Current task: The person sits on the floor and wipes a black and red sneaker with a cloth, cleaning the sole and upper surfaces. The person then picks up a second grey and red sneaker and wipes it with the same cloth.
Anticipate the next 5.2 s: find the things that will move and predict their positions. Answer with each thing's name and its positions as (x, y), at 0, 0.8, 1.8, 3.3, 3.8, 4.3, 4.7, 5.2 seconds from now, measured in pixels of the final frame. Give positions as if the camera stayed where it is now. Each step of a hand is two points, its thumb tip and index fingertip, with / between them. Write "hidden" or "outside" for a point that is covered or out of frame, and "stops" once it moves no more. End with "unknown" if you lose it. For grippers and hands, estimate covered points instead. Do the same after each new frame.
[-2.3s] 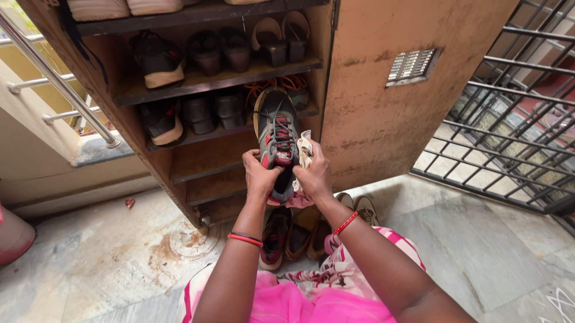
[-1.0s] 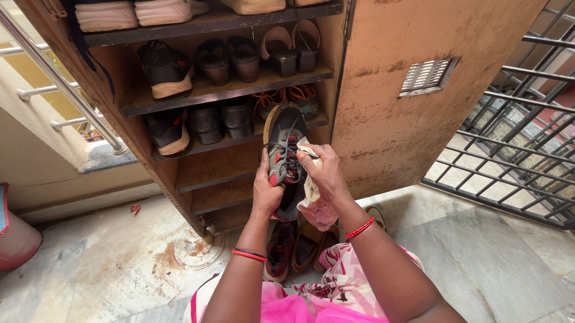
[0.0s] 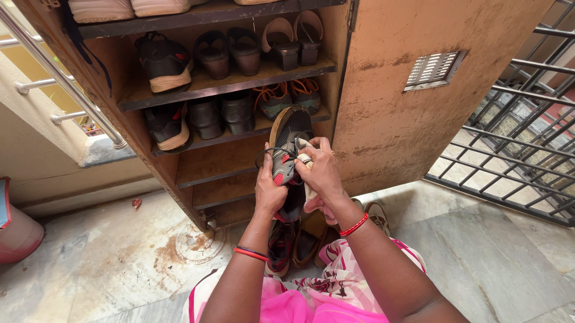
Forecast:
grey, black and red sneaker: (287, 161) (270, 160) (267, 165) (278, 172) (271, 173) (280, 176) stops
cream and pink cloth: (311, 184) (300, 180) (313, 190) (328, 212) (311, 196) (320, 234) (316, 214) (313, 225)
left hand: (284, 184)/(266, 143) (268, 181)/(241, 148) (267, 180)/(246, 161) (276, 184)/(258, 164) (272, 178)/(262, 164) (275, 184)/(269, 167) (275, 187)/(269, 171) (279, 181)/(271, 170)
right hand: (297, 161)/(300, 152) (291, 181)/(286, 174) (294, 192)/(293, 180) (288, 196)/(291, 195) (287, 188)/(291, 176) (292, 216)/(284, 203) (292, 202)/(289, 192) (287, 214)/(277, 197)

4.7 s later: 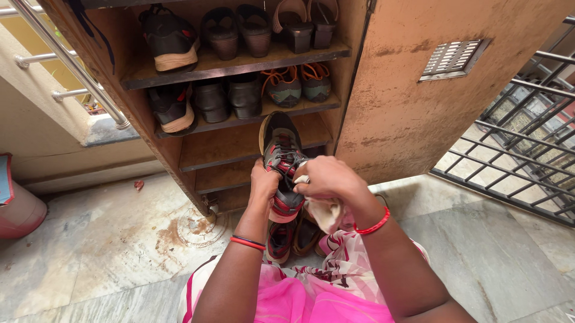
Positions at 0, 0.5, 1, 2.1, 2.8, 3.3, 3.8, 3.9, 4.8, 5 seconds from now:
grey, black and red sneaker: (283, 165) (284, 163) (282, 165) (285, 165) (289, 165) (285, 164) (293, 161) (298, 163) (299, 167) (299, 169)
cream and pink cloth: (322, 205) (319, 215) (313, 198) (342, 192) (329, 207) (331, 214) (331, 161) (330, 147) (318, 151) (327, 151)
left hand: (280, 174)/(274, 158) (284, 168)/(276, 156) (284, 162)/(279, 155) (280, 173)/(277, 157) (288, 172)/(279, 154) (277, 173)/(275, 151) (284, 178)/(285, 143) (289, 181)/(292, 147) (286, 185)/(289, 149) (287, 185)/(290, 151)
right hand: (298, 191)/(295, 180) (292, 203)/(282, 185) (289, 187)/(283, 169) (319, 174)/(322, 165) (299, 190)/(303, 185) (299, 205)/(283, 178) (324, 127)/(331, 125) (323, 127)/(331, 123) (311, 146)/(312, 132) (324, 136)/(324, 123)

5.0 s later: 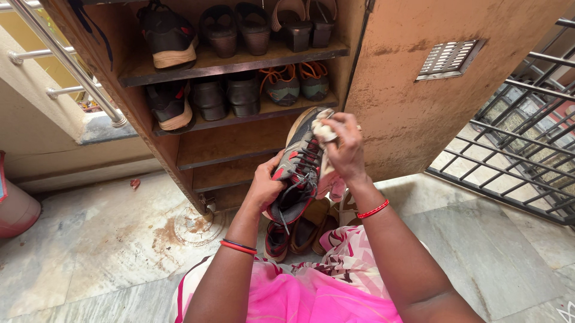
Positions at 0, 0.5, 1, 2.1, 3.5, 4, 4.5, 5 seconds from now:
cream and pink cloth: (326, 149) (327, 147) (325, 149) (322, 136) (315, 141) stops
left hand: (286, 183)/(289, 149) (284, 186)/(289, 151) (286, 188)/(289, 154) (283, 188)/(286, 151) (279, 186)/(279, 150) stops
right hand: (323, 134)/(323, 121) (325, 131)/(326, 119) (322, 135)/(318, 121) (327, 121)/(324, 105) (320, 130)/(313, 115) stops

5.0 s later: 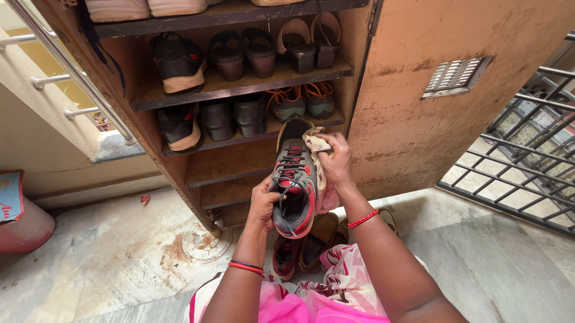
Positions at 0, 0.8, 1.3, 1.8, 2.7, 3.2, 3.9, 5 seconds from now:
left hand: (284, 198)/(284, 167) (280, 194)/(280, 168) (283, 195)/(283, 168) (290, 199)/(293, 170) (290, 199)/(295, 177) (284, 200)/(286, 169) (286, 203)/(287, 173) (289, 205)/(287, 174)
right hand: (322, 150)/(317, 135) (312, 157)/(305, 144) (315, 155)/(312, 144) (332, 141)/(329, 130) (323, 146)/(323, 132) (318, 155)/(319, 135) (311, 158)/(312, 138) (318, 154)/(314, 135)

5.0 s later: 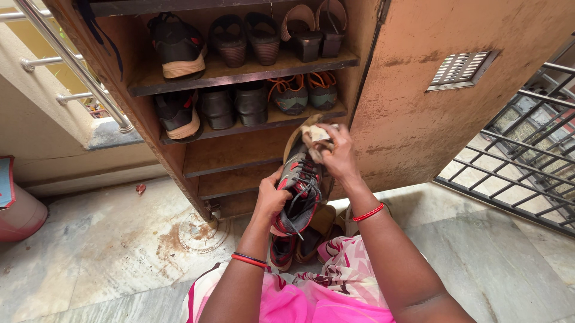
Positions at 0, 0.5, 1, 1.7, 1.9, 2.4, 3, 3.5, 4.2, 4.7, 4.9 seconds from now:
cream and pink cloth: (315, 139) (328, 145) (320, 162) (328, 157) (332, 155) (323, 158) (303, 148) (304, 139) (321, 143) (326, 140) (314, 138)
right hand: (321, 145)/(317, 125) (335, 135)/(339, 127) (317, 144)/(317, 133) (333, 134)/(330, 124) (333, 130)/(343, 116) (321, 136)/(318, 127) (313, 149)/(302, 139) (315, 146)/(307, 136) (324, 139)/(318, 125) (329, 134)/(323, 121) (319, 141)/(312, 128)

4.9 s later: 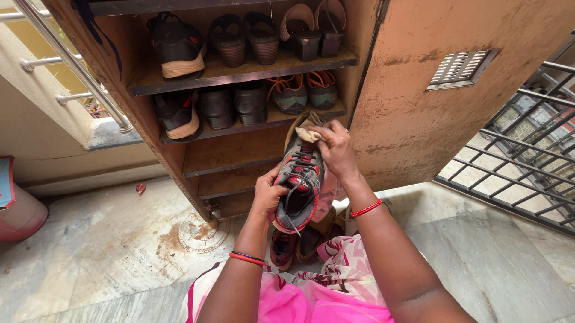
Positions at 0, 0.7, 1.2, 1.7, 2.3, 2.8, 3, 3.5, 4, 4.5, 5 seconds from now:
grey, black and red sneaker: (300, 175) (302, 174) (297, 172) (295, 171) (294, 169) (292, 167) (296, 168) (296, 167) (294, 167) stops
left hand: (289, 193)/(290, 158) (289, 195)/(293, 160) (285, 191)/(288, 158) (283, 189)/(285, 157) (284, 187)/(284, 157) (282, 185)/(284, 158) (285, 187)/(286, 158) (284, 187)/(287, 158) (283, 186)/(287, 159) stops

